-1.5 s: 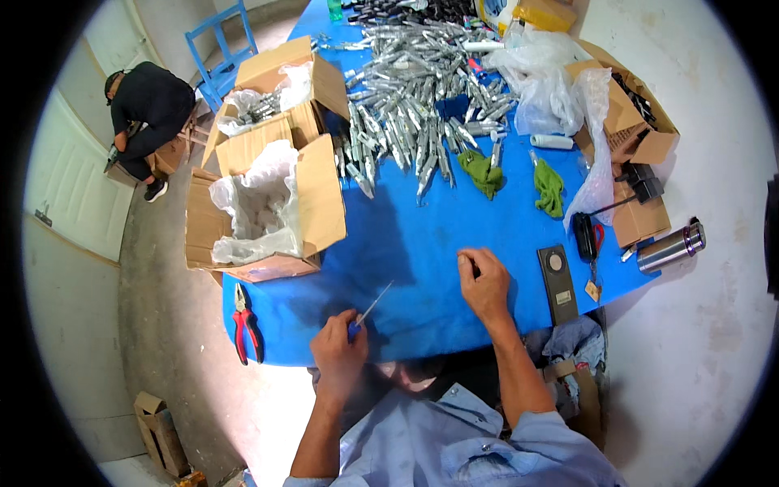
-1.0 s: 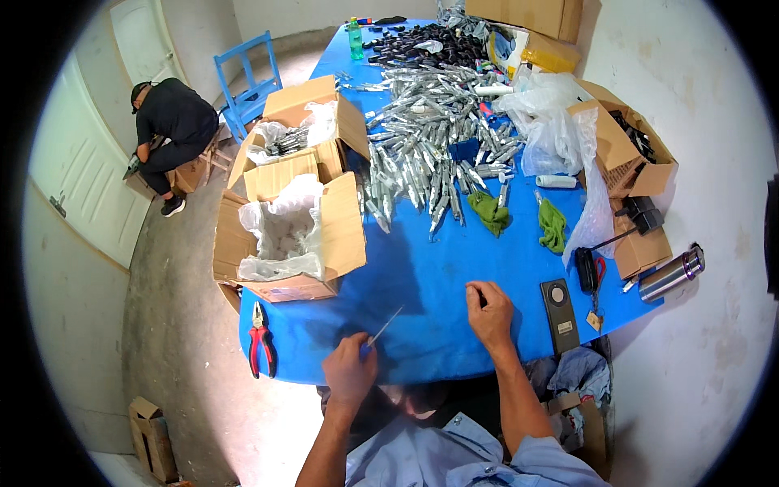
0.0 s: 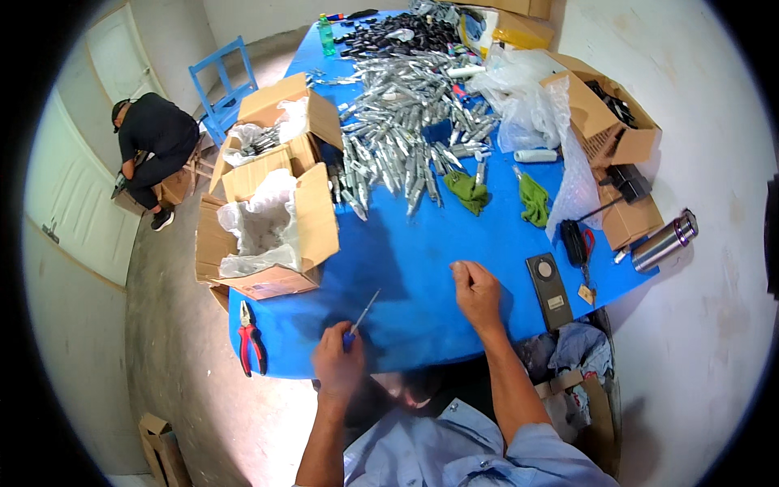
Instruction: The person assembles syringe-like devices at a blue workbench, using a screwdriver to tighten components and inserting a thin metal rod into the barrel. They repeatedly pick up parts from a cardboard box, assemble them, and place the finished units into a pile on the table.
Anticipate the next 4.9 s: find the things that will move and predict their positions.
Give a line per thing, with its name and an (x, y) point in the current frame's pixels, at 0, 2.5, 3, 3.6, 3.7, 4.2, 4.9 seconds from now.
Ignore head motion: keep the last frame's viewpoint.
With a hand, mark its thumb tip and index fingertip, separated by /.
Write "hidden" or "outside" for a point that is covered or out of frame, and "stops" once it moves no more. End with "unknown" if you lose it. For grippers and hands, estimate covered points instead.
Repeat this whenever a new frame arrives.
blue-handled screwdriver: (359, 321) (364, 316) (372, 314) (378, 316) (374, 316) (383, 319) (392, 325)
empty cardboard box with white lining: (267, 226) (267, 226) (267, 226) (267, 226) (267, 226) (266, 233) (280, 236)
left hand: (353, 333)/(348, 324) (355, 329)/(349, 324) (363, 333)/(356, 323) (366, 333)/(356, 321) (366, 333)/(356, 321) (370, 334)/(362, 325) (377, 339)/(370, 329)

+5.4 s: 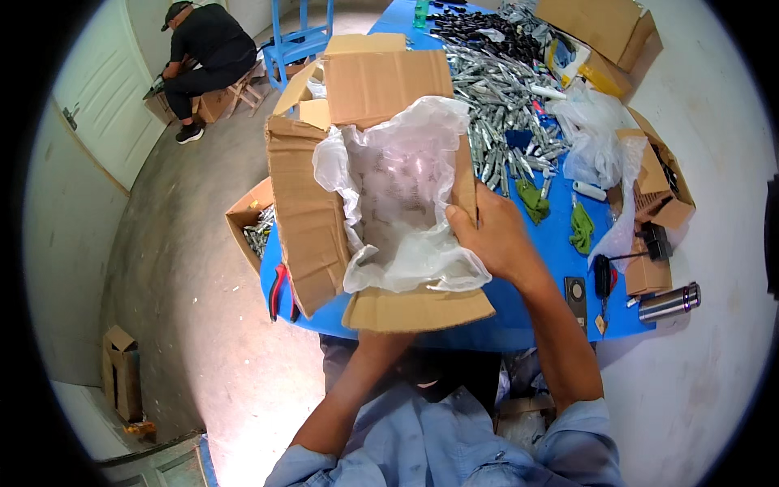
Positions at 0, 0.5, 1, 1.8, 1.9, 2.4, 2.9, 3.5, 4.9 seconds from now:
blue-handled screwdriver: (429, 295) (417, 289) (407, 283) (405, 297) (405, 297) (408, 299) (407, 301) (417, 298) (386, 192)
empty cardboard box with white lining: (389, 201) (508, 246) (568, 217) (596, 206) (587, 212) (583, 219) (589, 213) stops
left hand: (417, 309)/(417, 294) (392, 313)/(394, 297) (397, 296)/(398, 288) (394, 303)/(396, 294) (395, 303)/(397, 294) (397, 302)/(399, 294) (397, 303)/(397, 295) (405, 301)/(402, 291) (378, 215)/(373, 199)
right hand: (449, 210)/(457, 194) (548, 268)/(551, 258) (578, 241)/(572, 242) (604, 227)/(599, 225) (598, 232)/(591, 229) (594, 233)/(593, 236) (603, 226)/(597, 234) (577, 257)/(574, 254) (489, 294)/(493, 289)

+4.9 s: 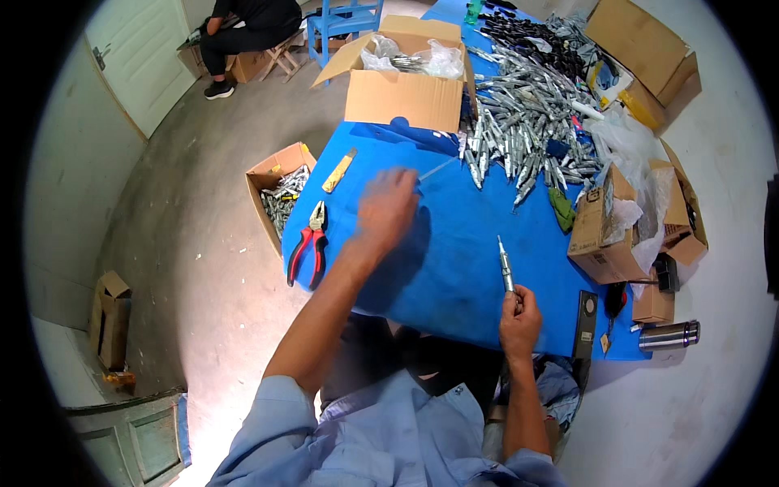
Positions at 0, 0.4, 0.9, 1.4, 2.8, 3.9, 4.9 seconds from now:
blue-handled screwdriver: (427, 174) (417, 146) stops
silver syringe-like metal device: (506, 270) (507, 275) (511, 276) (522, 279) (449, 354) (458, 364) (451, 369)
left hand: (417, 195)/(415, 178) (395, 282)/(392, 265) (365, 286)/(354, 269) (444, 360)/(442, 349) (396, 346)/(404, 347) (442, 383)/(446, 373) (448, 361)/(447, 351)
right hand: (508, 294)/(513, 290) (509, 295)/(512, 289) (508, 296)/(518, 286) (518, 296)/(528, 285) (468, 362)/(466, 336) (472, 366)/(468, 339) (450, 380)/(451, 355)

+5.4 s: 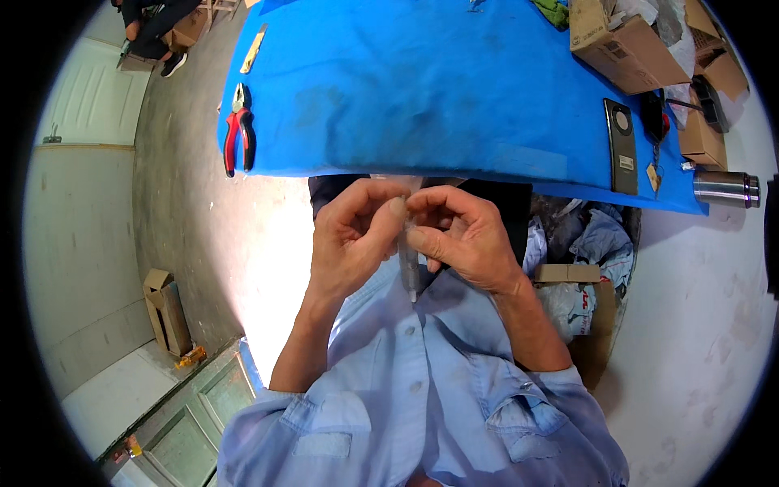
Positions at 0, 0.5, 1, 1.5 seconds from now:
silver syringe-like metal device: (409, 250) (397, 258) (380, 229) (372, 207)
left hand: (399, 200)/(404, 202) (392, 196)/(397, 203) (341, 163)/(354, 165) (321, 150)/(335, 150)
right hand: (412, 236)/(405, 209) (411, 253)/(423, 242) (467, 294)/(477, 282) (481, 248)/(481, 248)

